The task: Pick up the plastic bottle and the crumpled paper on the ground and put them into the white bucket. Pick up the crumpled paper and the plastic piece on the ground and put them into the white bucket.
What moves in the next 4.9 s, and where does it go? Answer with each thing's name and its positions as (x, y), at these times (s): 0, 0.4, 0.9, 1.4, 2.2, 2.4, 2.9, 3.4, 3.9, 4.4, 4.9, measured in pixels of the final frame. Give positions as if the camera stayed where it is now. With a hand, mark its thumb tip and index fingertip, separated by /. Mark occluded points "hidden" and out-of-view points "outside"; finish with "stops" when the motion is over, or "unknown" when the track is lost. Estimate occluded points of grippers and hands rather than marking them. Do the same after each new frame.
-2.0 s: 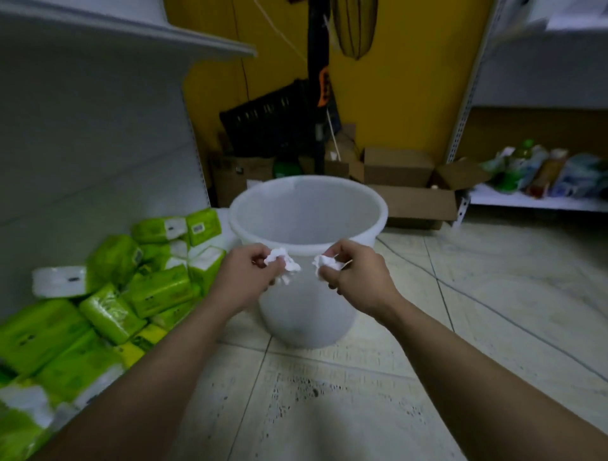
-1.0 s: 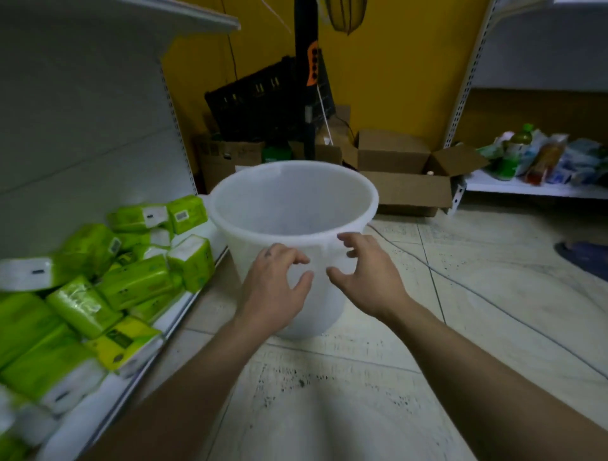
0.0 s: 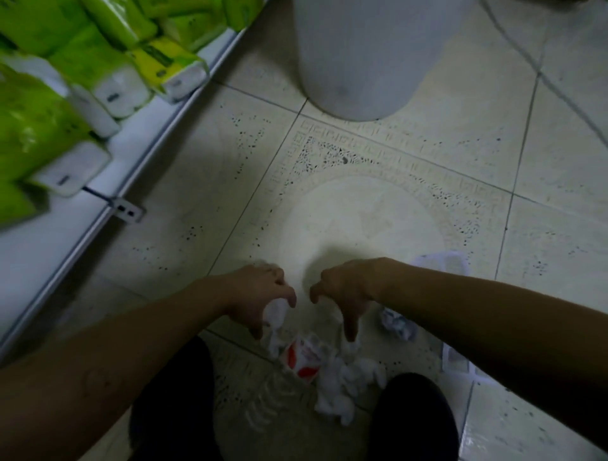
clear plastic bottle with red and white label: (288, 377) (289, 372) (319, 259) (377, 33) outside outside hidden hidden hidden hidden hidden
crumpled white tissue: (275, 312) (271, 309) (295, 221) outside outside outside hidden hidden hidden hidden hidden
crumpled white tissue: (273, 341) (273, 341) (298, 235) (340, 158) (340, 158) (340, 158) (340, 158) (340, 158) (361, 199) (371, 231) (387, 73)
white plastic grid frame: (443, 266) (443, 266) (443, 266) (443, 266) (443, 266) (443, 266) (443, 266) (443, 266) (442, 263) (426, 249) (442, 90)
left hand: (266, 336)/(294, 300) (274, 310)/(274, 299) (294, 213)/(292, 214) outside outside outside outside (347, 158)/(352, 124) (361, 191)/(364, 188) (382, 231)/(370, 227) (395, 70)/(381, 57)
right hand: (348, 340)/(313, 297) (335, 348)/(298, 312) (372, 243)/(338, 208) (437, 78)/(447, 25) outside outside outside (403, 166)/(407, 156) (421, 262)/(459, 248) (432, 251)/(436, 252) (441, 76)/(440, 80)

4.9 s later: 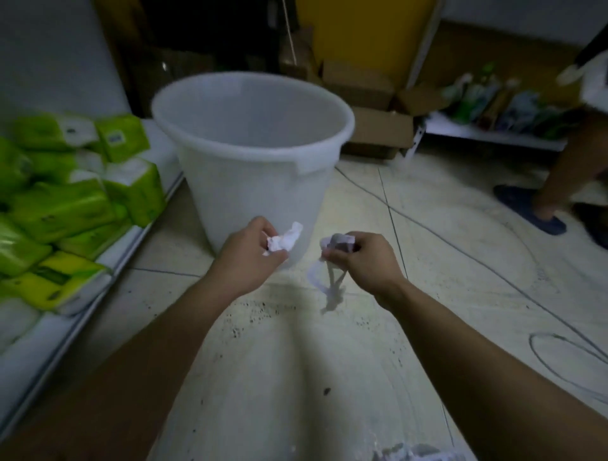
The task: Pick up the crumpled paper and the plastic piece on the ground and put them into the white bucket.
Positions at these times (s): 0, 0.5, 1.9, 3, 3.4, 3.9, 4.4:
crumpled white tissue: (284, 239) (255, 109) hidden hidden hidden hidden hidden
white plastic grid frame: (330, 268) (312, 88) hidden hidden hidden hidden hidden
small white tissue scrap: hidden (292, 286) (292, 286) (309, 301) (330, 374) (333, 386) (312, 395)
crumpled grayish paper ball: (391, 454) (391, 454) (391, 454) outside outside outside outside
left hand: (289, 252)/(275, 244) (251, 102)/(244, 85) (308, 327)/(301, 288) (305, 306)/(307, 294) (333, 376)/(331, 372) (322, 383)/(323, 383) (305, 392)/(302, 389)
right hand: (325, 250)/(325, 253) (318, 74)/(321, 66) (381, 383)/(373, 332) outside/(350, 425) outside outside/(351, 457) outside/(365, 457)

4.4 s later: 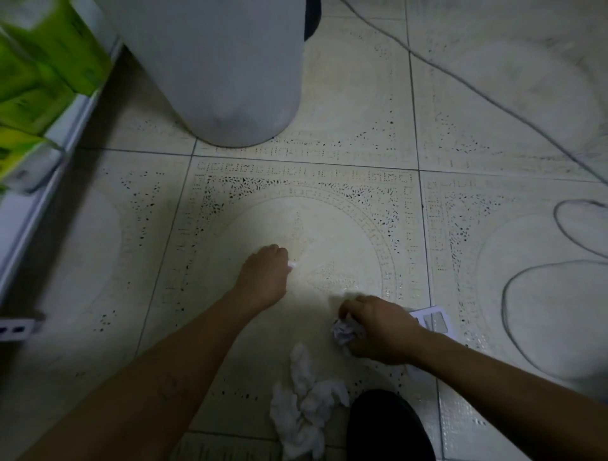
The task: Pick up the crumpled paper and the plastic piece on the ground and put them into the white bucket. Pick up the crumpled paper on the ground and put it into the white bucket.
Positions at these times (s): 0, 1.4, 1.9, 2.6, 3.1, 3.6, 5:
small white tissue scrap: (291, 265) (275, 178) outside hidden hidden hidden hidden
crumpled grayish paper ball: (348, 331) (342, 228) outside hidden hidden hidden hidden
small crumpled white paper: (378, 320) (378, 320) (378, 320) (378, 320) (378, 320) (381, 320) outside
elongated crumpled white tissue: (301, 368) (301, 368) (301, 368) (301, 368) (301, 368) (318, 354) outside
left hand: (286, 263)/(285, 261) (272, 177)/(270, 182) outside (332, 187)/(335, 157) (318, 350)/(329, 322) (313, 352)/(312, 340) outside
right hand: (344, 347)/(338, 315) (341, 238)/(344, 216) outside (382, 202)/(383, 151) (385, 339)/(373, 295) (371, 320)/(375, 311) outside

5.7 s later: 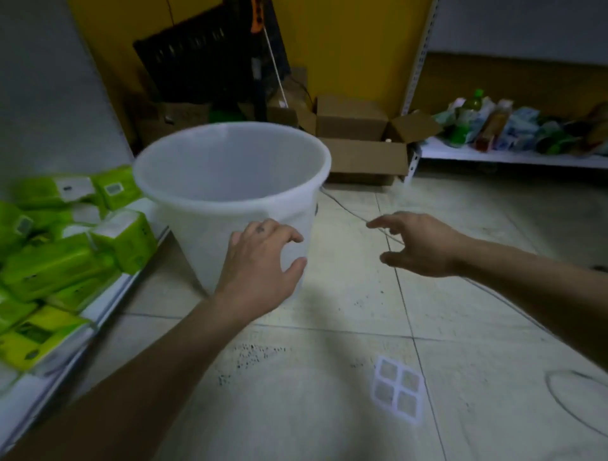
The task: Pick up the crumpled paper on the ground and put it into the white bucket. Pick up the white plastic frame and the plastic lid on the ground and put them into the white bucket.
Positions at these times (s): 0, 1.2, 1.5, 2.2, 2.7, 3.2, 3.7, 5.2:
white plastic grid frame: (397, 389) (404, 395) (401, 425) (397, 428) (402, 451) (400, 386) (263, 151) hidden
round translucent plastic lid: hidden outside outside outside outside (312, 345) (221, 178) hidden
left hand: (305, 255)/(301, 238) outside outside outside outside (305, 345)/(296, 353) (206, 180)/(199, 195) (263, 358)/(248, 320)
right hand: (378, 257)/(366, 223) (408, 447)/(403, 399) outside/(403, 433) (399, 445)/(398, 404) outside/(413, 417) (405, 384)/(399, 365) (289, 171)/(288, 167) (280, 347)/(278, 263)

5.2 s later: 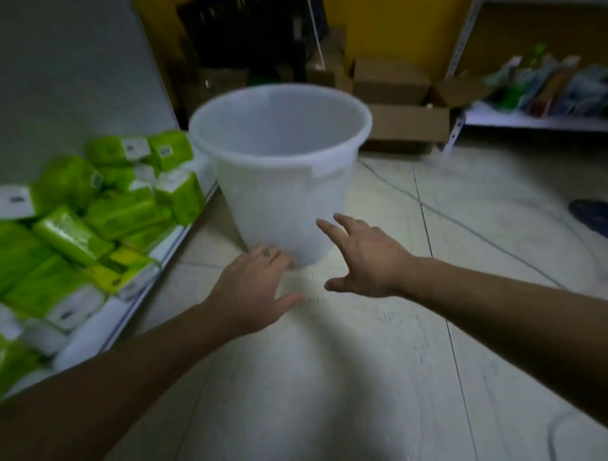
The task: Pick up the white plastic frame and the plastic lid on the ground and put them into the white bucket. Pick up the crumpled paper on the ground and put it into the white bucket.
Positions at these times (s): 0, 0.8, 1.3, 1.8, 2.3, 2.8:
large crumpled white tissue: hidden outside outside (277, 308) (230, 105) (255, 100)
crumpled white tissue: outside outside outside (308, 302) (299, 82) (307, 103)
left hand: (307, 292)/(293, 262) outside outside (266, 300)/(256, 307) (229, 116)/(220, 125) (259, 101)/(246, 97)
right hand: (321, 285)/(321, 213) outside outside/(359, 453) (318, 295)/(326, 294) (309, 92)/(320, 88) (306, 119)/(316, 101)

